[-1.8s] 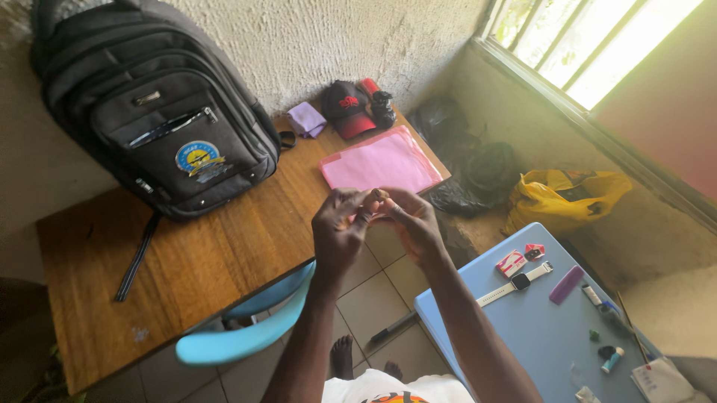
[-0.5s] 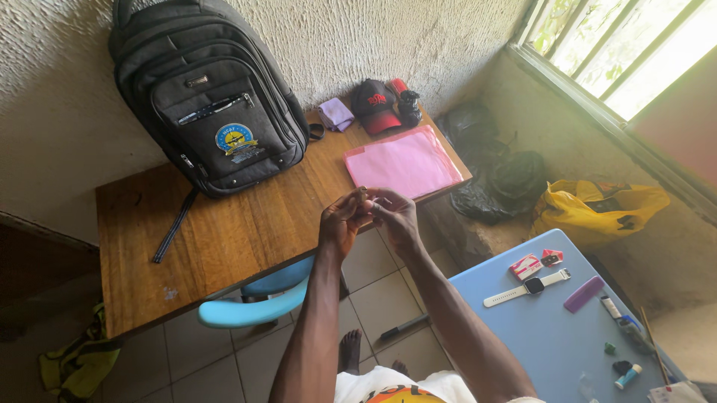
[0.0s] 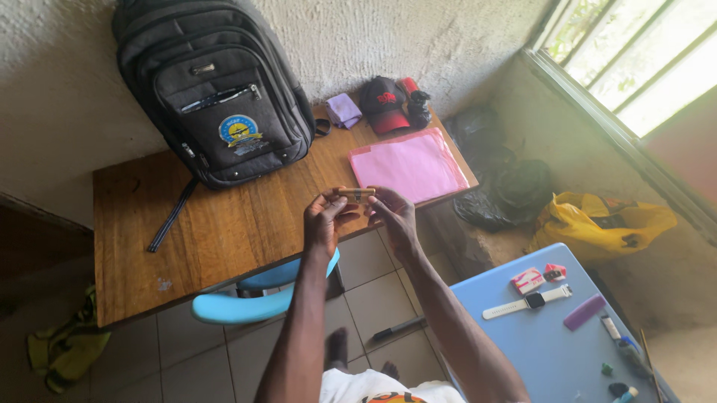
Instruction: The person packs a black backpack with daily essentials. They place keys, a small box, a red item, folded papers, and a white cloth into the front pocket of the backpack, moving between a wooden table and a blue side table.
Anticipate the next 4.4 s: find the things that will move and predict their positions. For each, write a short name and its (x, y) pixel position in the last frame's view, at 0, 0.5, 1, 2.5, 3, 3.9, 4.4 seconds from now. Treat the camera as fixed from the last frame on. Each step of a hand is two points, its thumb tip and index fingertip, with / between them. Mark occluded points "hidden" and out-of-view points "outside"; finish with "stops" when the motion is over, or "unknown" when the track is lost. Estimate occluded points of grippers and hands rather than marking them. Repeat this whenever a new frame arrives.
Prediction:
small gold-brown cylindrical item: (355, 195) (277, 160) (201, 92) hidden hidden hidden hidden
left hand: (344, 198)/(345, 188) (274, 162)/(272, 150) (196, 90)/(199, 82) (226, 134)/(229, 139) (214, 104)/(216, 92) (454, 218)/(475, 183) (588, 364)/(630, 347)
right hand: (371, 197)/(368, 189) (290, 161)/(290, 154) (232, 126)/(214, 101) (234, 130)/(222, 109) (233, 132)/(223, 95) (450, 235)/(492, 211) (598, 381)/(669, 391)

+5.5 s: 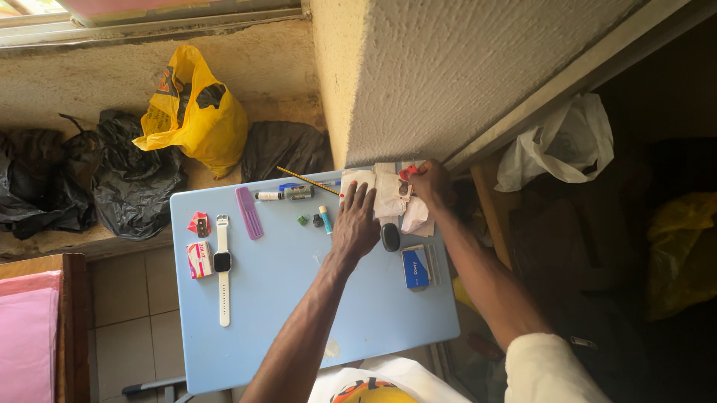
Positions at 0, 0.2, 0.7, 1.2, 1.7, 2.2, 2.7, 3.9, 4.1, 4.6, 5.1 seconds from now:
keys with a red key head: (411, 171) (422, 168) (359, 186) (246, 210) (186, 250) (191, 259) (198, 275) (207, 258) (167, 263) (61, 325) outside
left hand: (373, 222)/(371, 188) (380, 221)/(377, 186) (365, 200)/(360, 169) (230, 226)/(239, 208) (160, 257)/(180, 232) (175, 264)/(190, 239) (178, 277)/(203, 260) (174, 285)/(193, 273) (133, 279)/(164, 272) (22, 342)/(62, 323) outside
right hand: (409, 176)/(418, 175) (422, 175)/(430, 170) (363, 189)/(367, 170) (246, 243)/(258, 196) (220, 292)/(221, 256) (222, 311)/(225, 298) (190, 270)/(189, 240) (228, 237)/(225, 231) (205, 270)/(204, 263) (105, 353)/(110, 345) outside

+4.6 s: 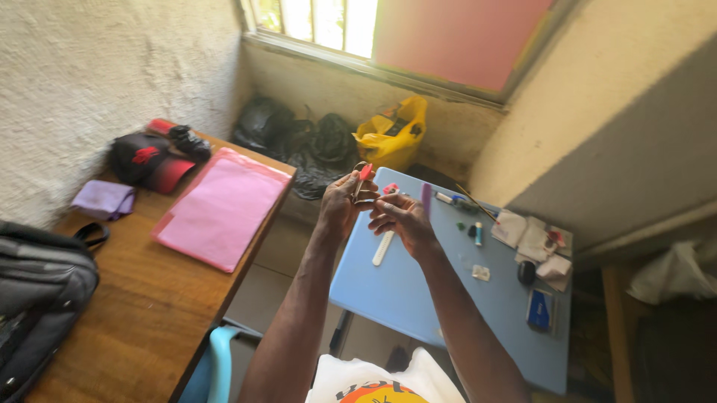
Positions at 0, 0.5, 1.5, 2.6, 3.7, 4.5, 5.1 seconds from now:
keys with a red key head: (364, 177) (308, 209) outside hidden hidden hidden hidden
left hand: (354, 171)/(371, 174) (292, 202)/(314, 198) outside outside/(12, 297) (27, 342)/(22, 336) outside (183, 241)/(168, 214)
right hand: (381, 202)/(377, 203) (316, 208)/(311, 197) (43, 324)/(25, 320) outside outside (4, 322)/outside (197, 266)/(193, 223)

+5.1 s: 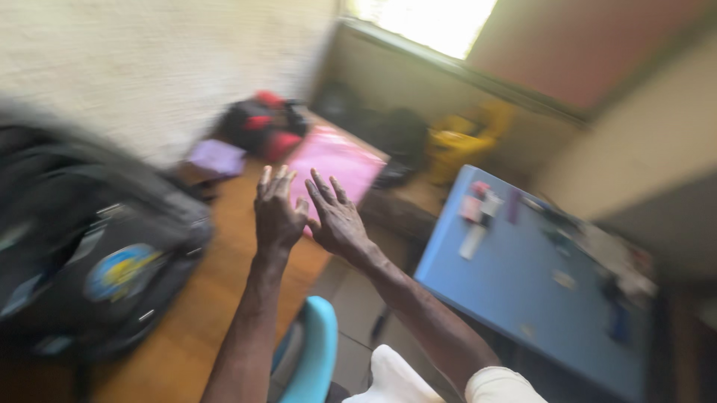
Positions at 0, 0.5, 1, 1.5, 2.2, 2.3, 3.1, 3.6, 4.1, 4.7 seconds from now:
small red and white paper packets: hidden (663, 234) (663, 234) (678, 236) (644, 239) (641, 239) (656, 216) (608, 205) (610, 216) (606, 219)
left hand: (303, 199)/(293, 172) (531, 196)/(537, 173) (626, 229)/(633, 213) (653, 235)/(655, 223) (658, 243)/(646, 232) (666, 244)/(646, 234) (668, 202)/(666, 202) (616, 201)/(608, 192) (620, 205)/(613, 207) (628, 204)/(617, 203)
right hand: (310, 225)/(311, 183) (532, 219)/(561, 190) (658, 239)/(679, 230) (675, 239)/(703, 239) (660, 240)/(670, 245) (660, 242)/(669, 245) (681, 221)/(673, 228) (649, 210)/(635, 211) (651, 210)/(634, 212) (640, 217)/(626, 219)

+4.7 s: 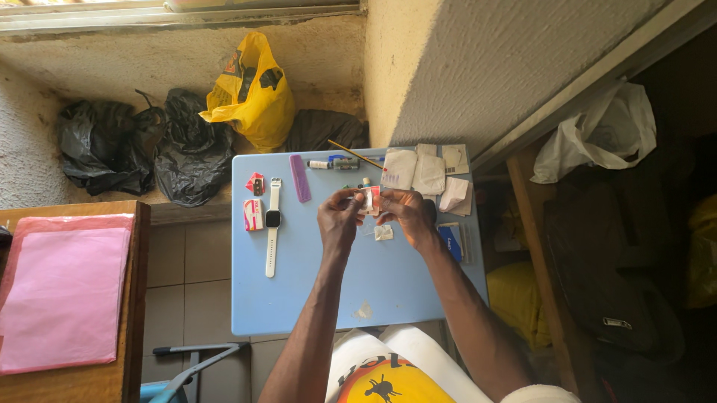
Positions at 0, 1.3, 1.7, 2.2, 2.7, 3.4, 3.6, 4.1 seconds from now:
small red and white paper packets: (369, 200) (380, 216) (409, 204) (412, 201) (364, 178) (339, 197) (336, 203) (330, 224)
left hand: (361, 194)/(359, 190) (375, 216)/(378, 215) (405, 204)/(408, 206) (408, 200)/(411, 201) (351, 177)/(363, 178) (331, 200)/(342, 198) (332, 204)/(338, 197) (320, 226)/(325, 223)
right hand: (378, 199)/(373, 203) (448, 165)/(465, 162) (450, 165)/(468, 157) (453, 160)/(458, 155) (379, 189)/(373, 181) (343, 205)/(345, 201) (345, 210)/(343, 208) (340, 221)/(339, 218)

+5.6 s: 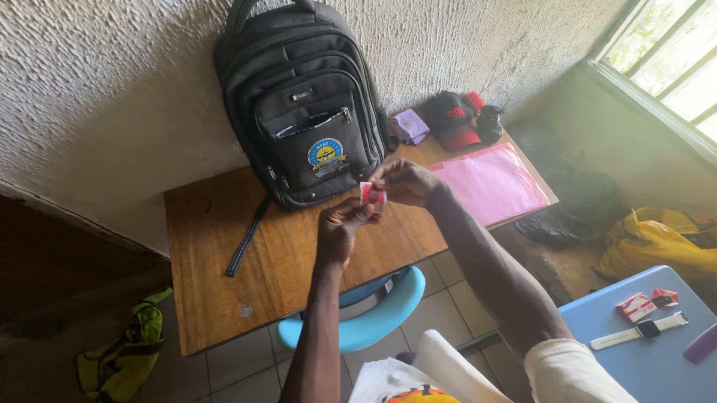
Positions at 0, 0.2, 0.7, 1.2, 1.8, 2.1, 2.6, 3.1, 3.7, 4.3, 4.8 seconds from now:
small red and white paper packets: (373, 195) (353, 182) (328, 130) hidden hidden hidden hidden hidden hidden hidden hidden
left hand: (371, 206)/(376, 201) (350, 191)/(352, 187) (325, 144)/(323, 140) (318, 168)/(317, 161) (295, 147)/(305, 135) (294, 149)/(302, 140) (296, 151)/(303, 140) (296, 151)/(305, 141) (293, 150)/(302, 137) (427, 170)/(433, 143) (631, 325)/(660, 300)
right hand: (381, 181)/(372, 182) (362, 172)/(354, 173) (335, 124)/(331, 123) (306, 137)/(305, 136) (329, 155)/(329, 158) (323, 165)/(322, 167) (326, 166)/(322, 168) (321, 164)/(318, 168) (326, 146)/(318, 149) (446, 182)/(454, 154) (630, 351)/(682, 336)

